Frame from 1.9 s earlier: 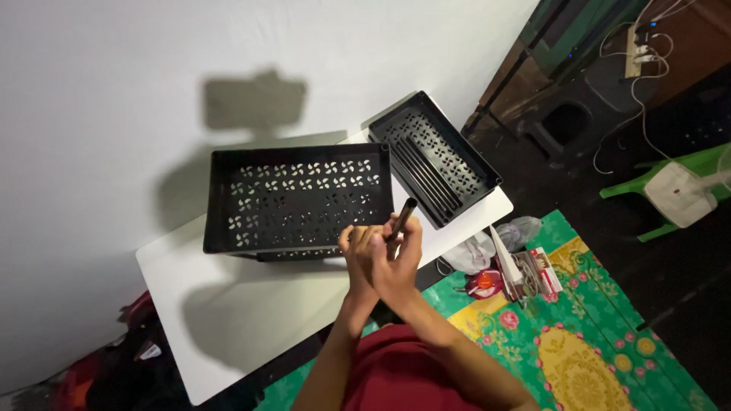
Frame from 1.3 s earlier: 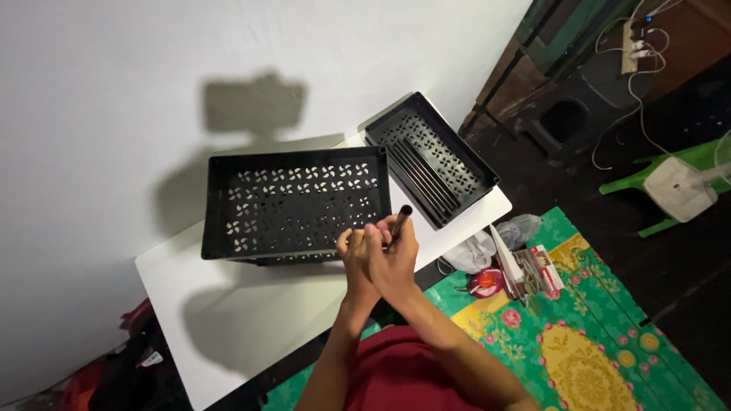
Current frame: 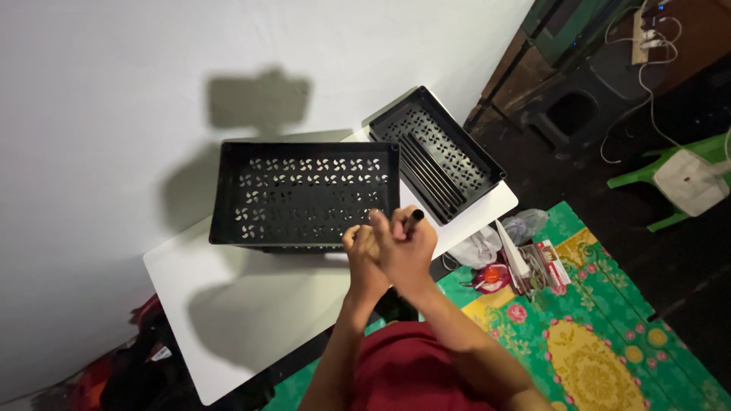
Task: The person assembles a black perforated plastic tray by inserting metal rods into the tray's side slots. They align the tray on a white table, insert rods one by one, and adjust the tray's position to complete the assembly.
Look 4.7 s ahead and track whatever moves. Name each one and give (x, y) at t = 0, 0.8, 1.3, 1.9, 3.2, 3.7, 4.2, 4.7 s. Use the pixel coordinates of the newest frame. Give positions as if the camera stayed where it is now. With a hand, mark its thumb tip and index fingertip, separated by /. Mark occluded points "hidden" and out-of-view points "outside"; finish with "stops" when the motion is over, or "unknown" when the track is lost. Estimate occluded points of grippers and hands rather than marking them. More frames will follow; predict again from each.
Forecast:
right hand: (375, 213)/(399, 234) (370, 241)/(391, 227) (372, 237)/(392, 232) (373, 220)/(390, 230) (377, 215)/(394, 229) stops

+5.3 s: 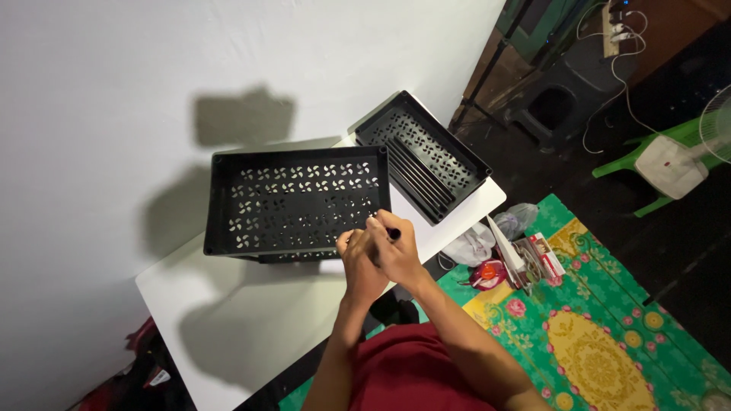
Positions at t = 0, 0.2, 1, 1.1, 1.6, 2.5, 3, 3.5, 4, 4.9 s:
black metal rod: (391, 235) (395, 227) (396, 227) (395, 226) (395, 223) (397, 224) (396, 222) (389, 225) (395, 222) (395, 221)
left hand: (389, 245)/(388, 241) (393, 242)/(388, 243) (397, 241)/(385, 239) (396, 244)/(388, 240) (393, 243)/(389, 236) (392, 244)/(392, 232) (392, 240)/(392, 232) (401, 239)/(383, 239) stops
right hand: (370, 219)/(384, 238) (377, 228)/(393, 223) (397, 230)/(390, 222) (385, 238)/(394, 227) (390, 235)/(392, 218) (387, 235)/(395, 218) (386, 235)/(391, 208) (391, 313)/(406, 287) (533, 303)/(564, 296) (409, 315)/(432, 294)

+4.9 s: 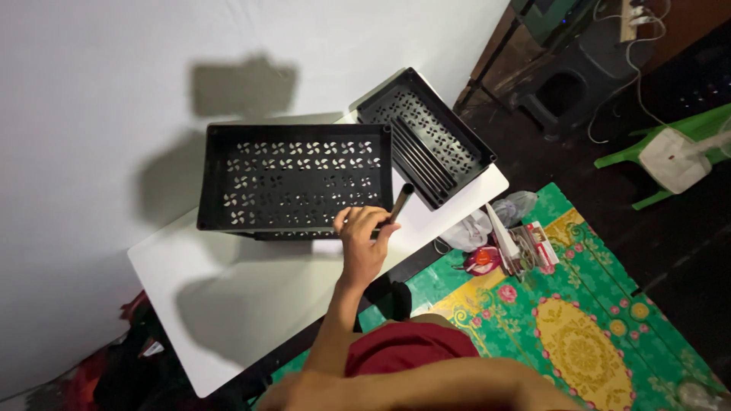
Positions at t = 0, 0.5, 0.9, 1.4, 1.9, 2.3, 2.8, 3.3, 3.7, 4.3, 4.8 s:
right hand: (407, 303)/(431, 283) (384, 220)/(401, 214) (386, 226)/(393, 207) (384, 229)/(389, 206) (381, 227)/(390, 208) (384, 229)/(392, 207) (385, 230)/(394, 207) (381, 227)/(396, 205) (383, 226)/(395, 204) (380, 230)/(394, 218) (383, 235)/(402, 220)

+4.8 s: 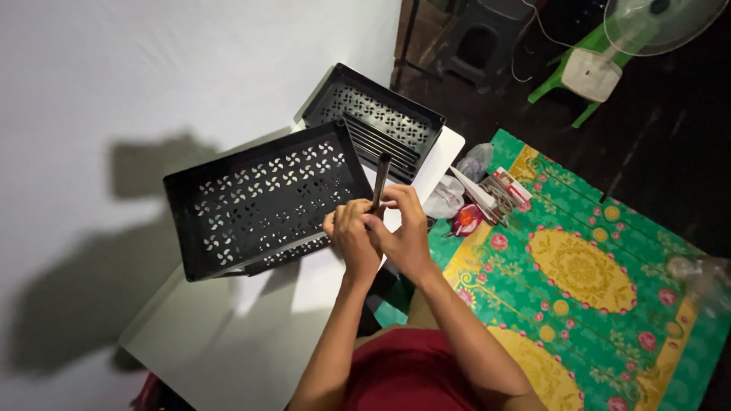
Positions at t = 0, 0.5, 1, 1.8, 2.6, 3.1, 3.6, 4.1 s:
black metal rod: (379, 183) (374, 177) (370, 171) (369, 163) (372, 164) (374, 163) (373, 163) (379, 161)
left hand: (377, 212)/(375, 207) (373, 205)/(370, 199) (372, 193)/(370, 187) (374, 181)/(371, 184) (379, 182)/(372, 176) (378, 185)/(371, 179) (379, 188)/(370, 177) (376, 189)/(375, 185)
right hand: (368, 215)/(380, 194) (371, 197)/(380, 191) (372, 185)/(376, 173) (368, 183)/(368, 162) (376, 175)/(374, 165) (372, 175)/(376, 167) (373, 177)/(374, 166) (376, 176)/(381, 165)

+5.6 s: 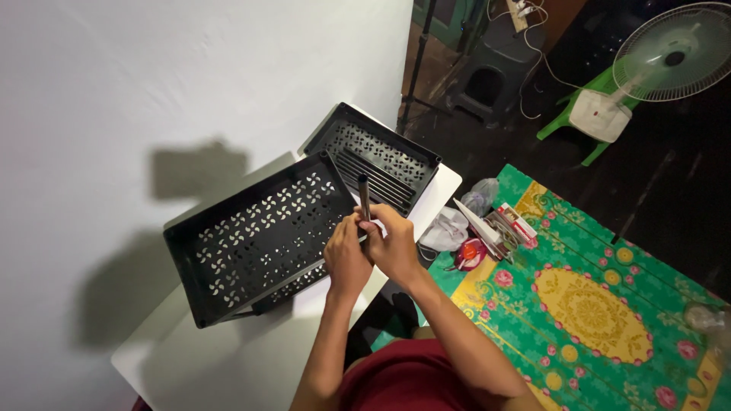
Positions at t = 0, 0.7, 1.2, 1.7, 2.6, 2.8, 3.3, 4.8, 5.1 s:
left hand: (366, 233)/(361, 219) (364, 231)/(362, 225) (365, 231)/(362, 222) (362, 230)/(357, 223) (368, 229)/(358, 225) (363, 231)/(364, 227) stops

